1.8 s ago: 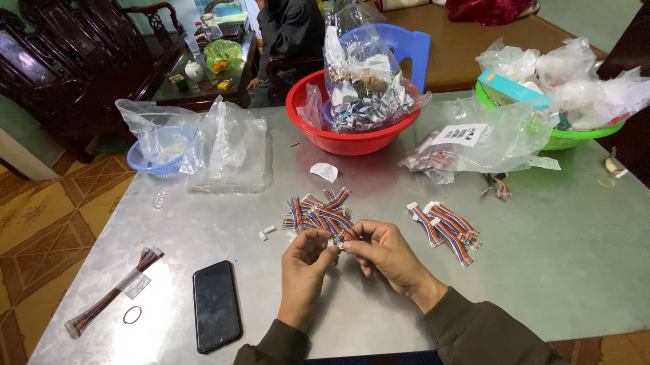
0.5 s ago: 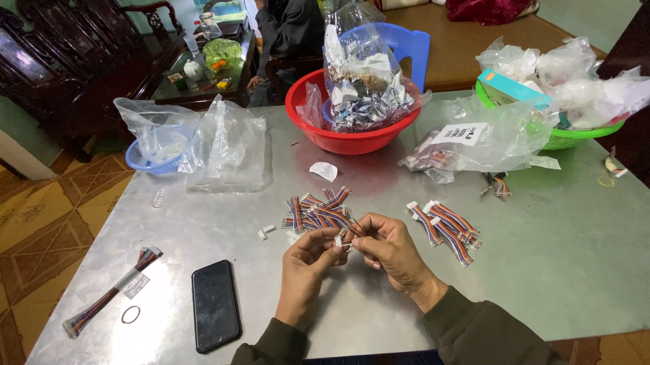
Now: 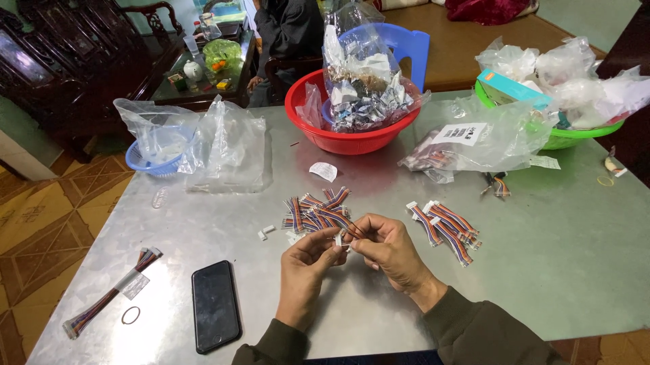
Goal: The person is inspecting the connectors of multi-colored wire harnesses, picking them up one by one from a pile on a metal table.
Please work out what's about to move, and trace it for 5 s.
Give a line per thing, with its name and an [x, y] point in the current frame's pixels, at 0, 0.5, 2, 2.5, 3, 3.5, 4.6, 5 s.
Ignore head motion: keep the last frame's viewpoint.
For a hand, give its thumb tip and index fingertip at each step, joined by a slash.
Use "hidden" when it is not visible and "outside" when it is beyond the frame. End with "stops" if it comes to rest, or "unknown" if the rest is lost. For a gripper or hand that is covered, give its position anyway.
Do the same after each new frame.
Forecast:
left hand: [340, 248]/[338, 230] [341, 248]/[339, 230] [337, 246]/[332, 227] [337, 245]/[332, 225] [339, 248]/[334, 228] [336, 248]/[331, 230] [336, 241]/[334, 243] [337, 243]/[336, 244]

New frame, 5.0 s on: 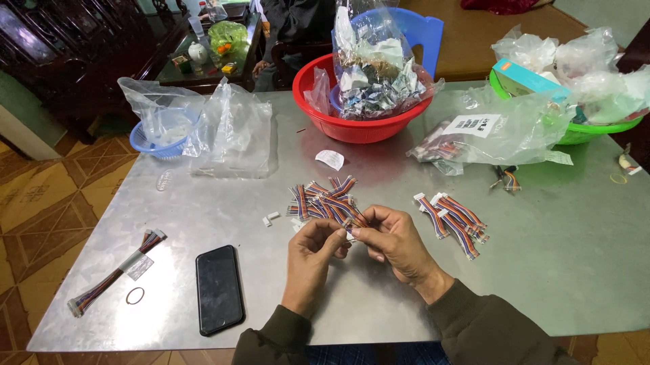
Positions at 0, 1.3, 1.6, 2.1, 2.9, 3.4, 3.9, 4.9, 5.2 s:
left hand: [344, 231]/[343, 232] [347, 237]/[345, 220] [346, 235]/[344, 219] [343, 235]/[342, 218] [342, 234]/[341, 217] [344, 234]/[343, 222] [338, 232]/[339, 224] [342, 229]/[342, 230] [348, 235]/[346, 228]

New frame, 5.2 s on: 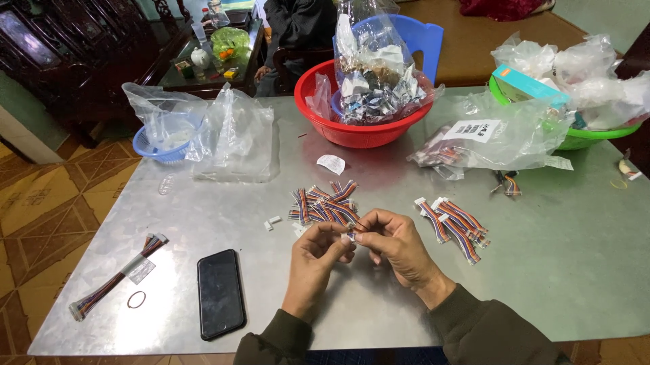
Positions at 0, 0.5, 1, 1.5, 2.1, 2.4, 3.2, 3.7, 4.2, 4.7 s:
right hand: [354, 237]/[359, 236] [360, 237]/[366, 238] [359, 238]/[367, 238] [358, 237]/[365, 238] [356, 236]/[362, 238] [354, 236]/[356, 236] [352, 232]/[355, 238] [353, 222]/[351, 238] [350, 232]/[350, 238] [349, 237]/[350, 241]

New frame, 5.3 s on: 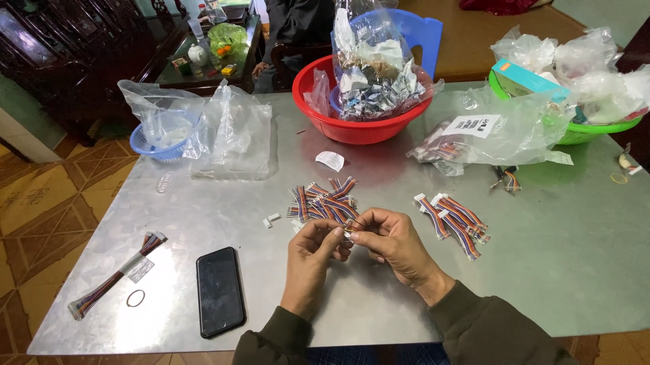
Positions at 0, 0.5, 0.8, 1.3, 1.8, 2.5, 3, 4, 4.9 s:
multi-colored wire harness with white connector: [351, 229] [352, 228] [350, 229] [353, 230] [354, 229] [354, 230] [352, 229] [352, 226] [361, 238]
left hand: [342, 230]/[343, 231] [342, 231]/[343, 232] [342, 230]/[342, 228] [345, 233]/[344, 226] [349, 242]/[344, 222] [350, 240]/[345, 221] [347, 240]/[343, 220] [347, 239]/[342, 219] [340, 232]/[338, 223]
right hand: [351, 235]/[354, 233] [353, 232]/[356, 233] [348, 234]/[354, 231] [351, 232]/[357, 234] [359, 234]/[364, 235] [357, 232]/[365, 235] [353, 234]/[360, 235] [351, 232]/[354, 233] [366, 215]/[351, 226]

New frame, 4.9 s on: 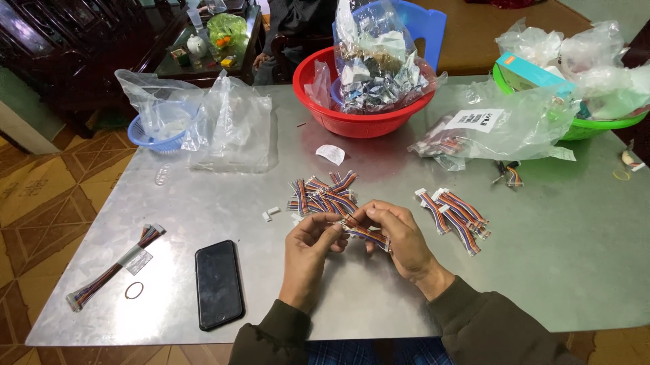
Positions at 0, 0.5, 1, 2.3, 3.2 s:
multi-colored wire harness with white connector: [362, 232] [350, 224] stops
right hand: [366, 209]/[351, 220] [350, 228]/[354, 229] [349, 229]/[352, 231] [353, 225]/[354, 229] [358, 227]/[361, 231]

